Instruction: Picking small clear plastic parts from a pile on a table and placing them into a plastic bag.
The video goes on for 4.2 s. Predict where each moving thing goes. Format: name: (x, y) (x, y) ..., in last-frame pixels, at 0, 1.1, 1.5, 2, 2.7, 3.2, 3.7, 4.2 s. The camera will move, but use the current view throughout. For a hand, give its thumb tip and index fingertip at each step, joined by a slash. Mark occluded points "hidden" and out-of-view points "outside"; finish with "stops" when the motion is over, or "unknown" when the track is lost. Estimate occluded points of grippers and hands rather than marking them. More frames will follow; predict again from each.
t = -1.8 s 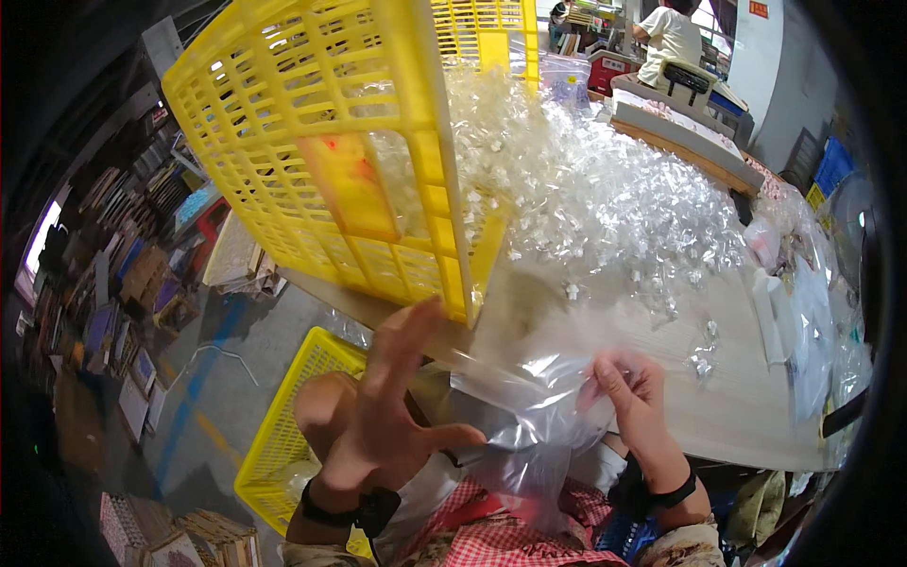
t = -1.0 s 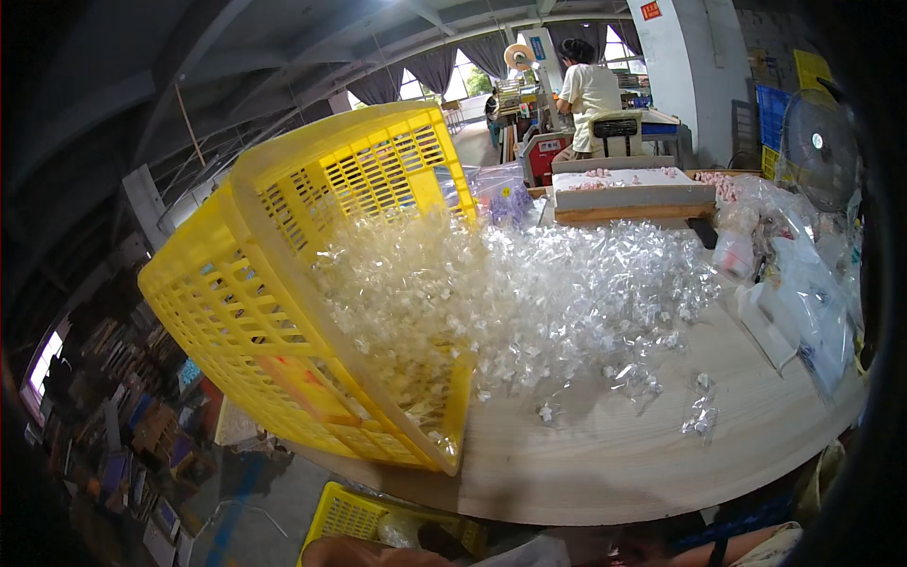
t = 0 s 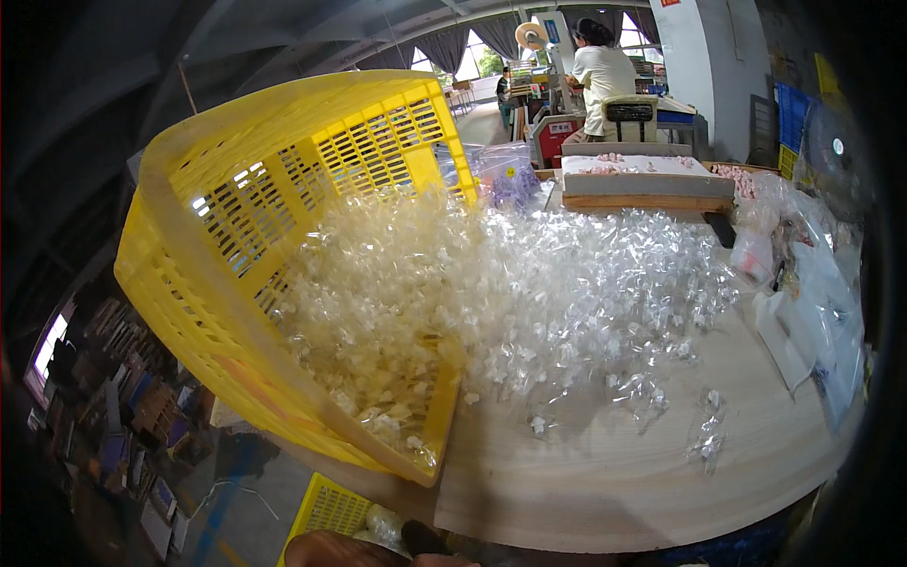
right hand: (575, 507)/(585, 475) (568, 501)/(571, 478) (569, 499)/(569, 480) (526, 525)/(520, 508) (376, 526)/(366, 529) (381, 522)/(376, 533) (382, 524)/(382, 534) (391, 529)/(385, 532)

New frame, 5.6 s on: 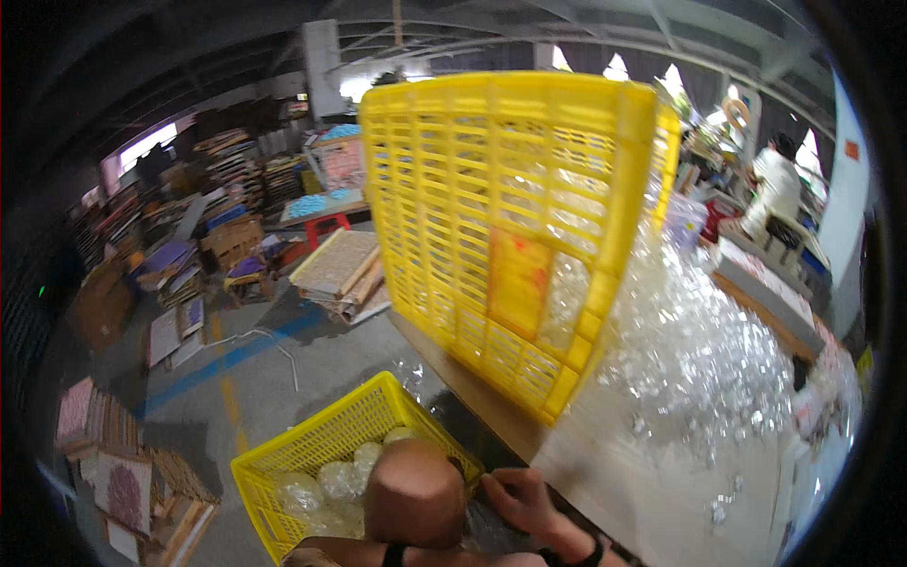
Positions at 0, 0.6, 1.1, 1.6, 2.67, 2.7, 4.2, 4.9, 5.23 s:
clear plastic bag: (489, 529) (553, 526) (564, 523) (516, 555) (499, 540) (499, 541) hidden (635, 532) (617, 563)
left hand: outside (562, 504)/(548, 497) (545, 511)/(521, 512) (525, 519)/(524, 520) (496, 517)/(507, 508) (496, 518)/(506, 510) (601, 532)/(656, 500) (602, 527)/(654, 496) (585, 531)/(634, 497)
right hand: (484, 480)/(492, 499) (586, 520)/(579, 511) (616, 497)/(630, 490) (534, 534)/(532, 534) (537, 534)/(543, 529) (535, 536)/(541, 530) (777, 387)/(790, 376) (736, 428)/(756, 416) (753, 441)/(764, 419)

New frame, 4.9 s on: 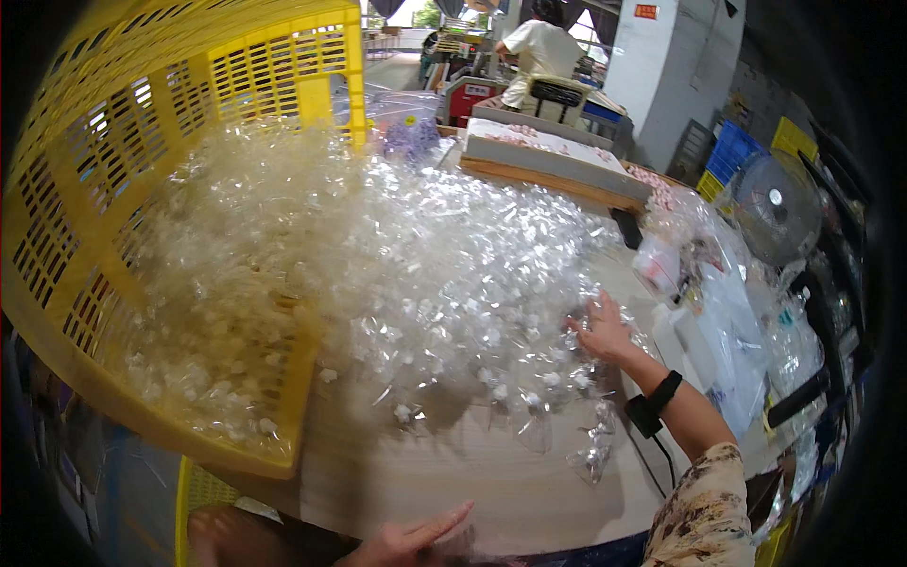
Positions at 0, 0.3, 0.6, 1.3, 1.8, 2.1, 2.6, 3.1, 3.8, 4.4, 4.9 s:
clear plastic bag: (475, 546) outside outside outside outside outside outside outside outside outside outside
handful of clear-wrapped white parts: hidden hidden hidden hidden (617, 396) (617, 396) (617, 396) (645, 406) (651, 406) (641, 405) (588, 506)
left hand: (434, 545)/(466, 509) (424, 549)/(451, 500) outside/(445, 537) outside/(437, 545) outside/(409, 540) outside/(401, 541) outside/(392, 539) outside/(362, 525) outside/(374, 527) outside/(370, 535) outside/(410, 554)
right hand: (564, 324)/(586, 297) (596, 339)/(598, 306) (663, 348)/(667, 318) (641, 383)/(638, 355) (661, 396)/(655, 359) (662, 389)/(664, 378) (658, 378)/(646, 366) (632, 417)/(636, 395) (667, 401)/(667, 387) (636, 396)/(645, 365) (566, 500)/(553, 493)

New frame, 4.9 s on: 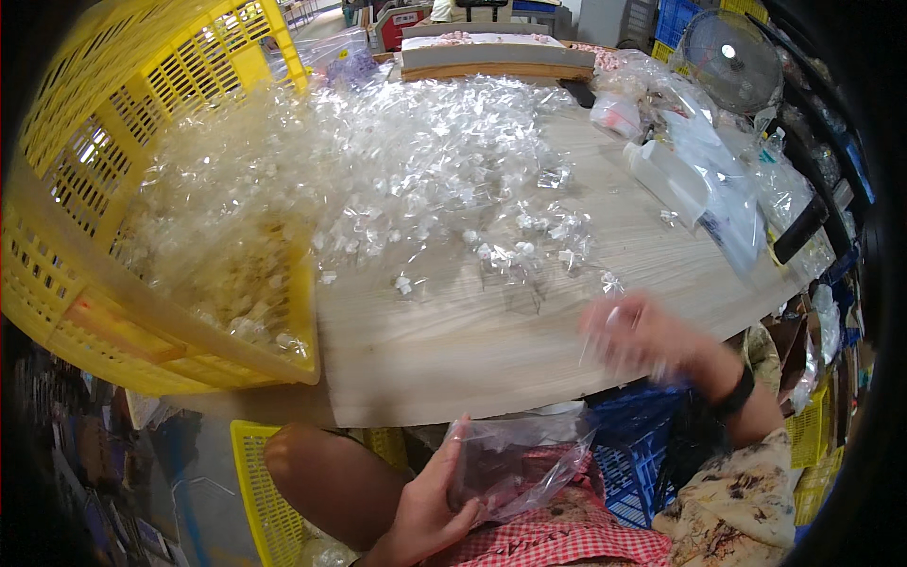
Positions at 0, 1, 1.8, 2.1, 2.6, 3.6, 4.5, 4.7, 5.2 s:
clear plastic bag: (522, 462) (461, 457) (464, 456) (465, 458) (465, 457) (464, 470) (483, 470) stops
handful of clear-wrapped white parts: hidden (613, 238) (649, 243) (649, 243) (648, 239) (658, 226) hidden hidden hidden
left hand: (467, 507)/(452, 434) (429, 489)/(409, 420) (432, 493)/(404, 417) (433, 492)/(407, 417) (431, 494)/(408, 420) (436, 501)/(414, 433) (438, 511)/(401, 440) (438, 495)/(408, 426) (442, 498)/(416, 424)
right hand: (592, 334)/(579, 333) (616, 254)/(600, 228) (674, 231)/(643, 197) (678, 231)/(659, 205) (634, 254)/(620, 216) (647, 231)/(645, 210) (568, 345)/(571, 312) (619, 337)/(628, 314) (501, 261)/(515, 224)

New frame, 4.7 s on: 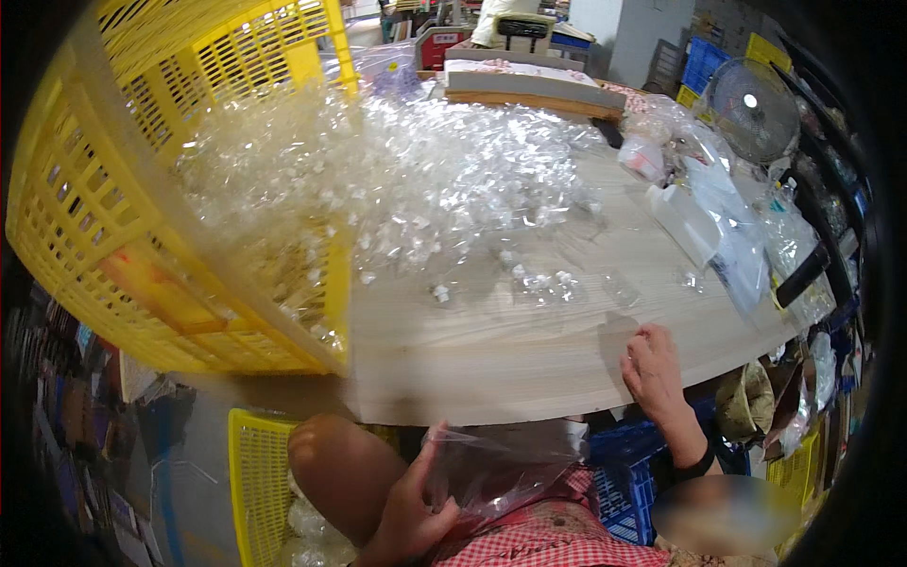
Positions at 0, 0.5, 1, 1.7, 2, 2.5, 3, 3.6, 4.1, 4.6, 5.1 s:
clear plastic bag: (502, 468) (501, 466) (504, 467) (501, 469) (508, 468) (491, 441) (515, 446) (545, 451) (541, 449) (528, 465) (539, 457)
handful of clear-wrapped white parts: (547, 285) (531, 276) (570, 296) (534, 406) hidden hidden hidden hidden hidden hidden hidden
small empty clear wrapper: (619, 289) (619, 289) (619, 289) (619, 289) (622, 277) (616, 239) (835, 317) hidden hidden hidden hidden
handful of clear-wrapped white parts: hidden hidden hidden hidden hidden hidden hidden hidden (614, 226) (642, 266) (666, 304)
left hand: (452, 495)/(431, 426) (457, 497)/(440, 424) (459, 497)/(444, 427) (457, 495)/(437, 424) (454, 493)/(434, 428) (435, 489)/(420, 422) (438, 494)/(424, 426) (487, 487)/(458, 419) (486, 486)/(482, 419) (476, 469)/(466, 425) (491, 486)/(489, 417)
right hand: (623, 361)/(633, 340) (526, 283)/(540, 252) (560, 303)/(555, 285) (520, 419)/(506, 394) (627, 284)/(617, 275) (613, 254)/(608, 245) (833, 317)/(843, 311) (580, 203)/(567, 158) (606, 256)/(606, 220) (627, 256)/(625, 227) (677, 298)/(668, 276)

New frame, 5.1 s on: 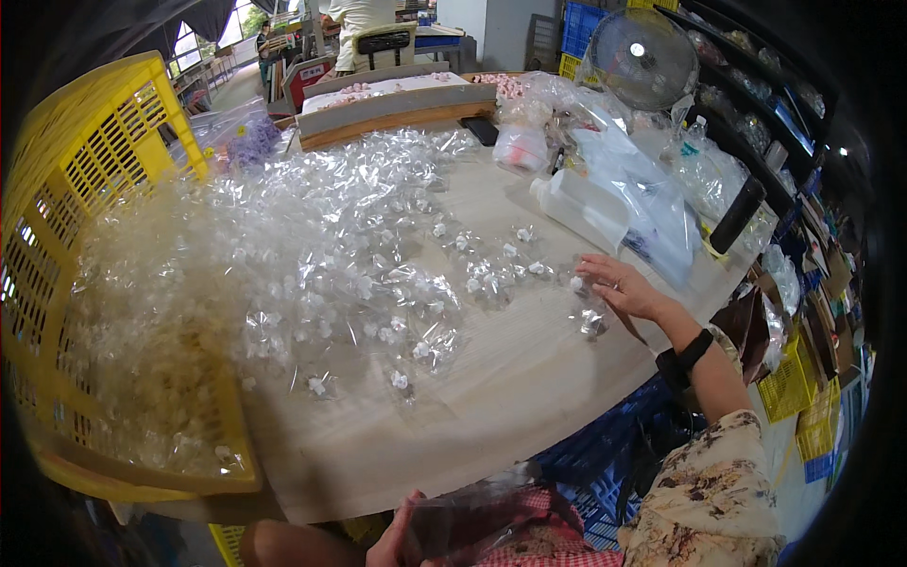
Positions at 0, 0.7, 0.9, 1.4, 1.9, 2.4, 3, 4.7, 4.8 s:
clear plastic bag: (471, 522) (470, 527) (468, 529) (461, 532) (444, 550) (440, 537) (451, 533) (447, 540) (447, 544)
handful of clear-wrapped white parts: (585, 305) (577, 300) (551, 308) (531, 407) hidden hidden hidden hidden hidden
few clear-wrapped white parts: (527, 241) (527, 241) (527, 241) (527, 241) (527, 241) (540, 248) (565, 198) hidden hidden
left hand: (431, 557)/(403, 498) (436, 559)/(403, 500) (431, 562)/(396, 503) outside/(390, 511) outside/(371, 524) outside/(360, 523) outside/(373, 521) outside/(373, 527) outside/(375, 524)
right hand: (596, 294)/(579, 274) (564, 277)/(570, 263) (544, 310)/(548, 295) (496, 395)/(502, 397) (443, 548)/(424, 542) (537, 259)/(528, 237) (569, 206)/(571, 200) (395, 475)/(356, 444) (381, 367)/(351, 324)

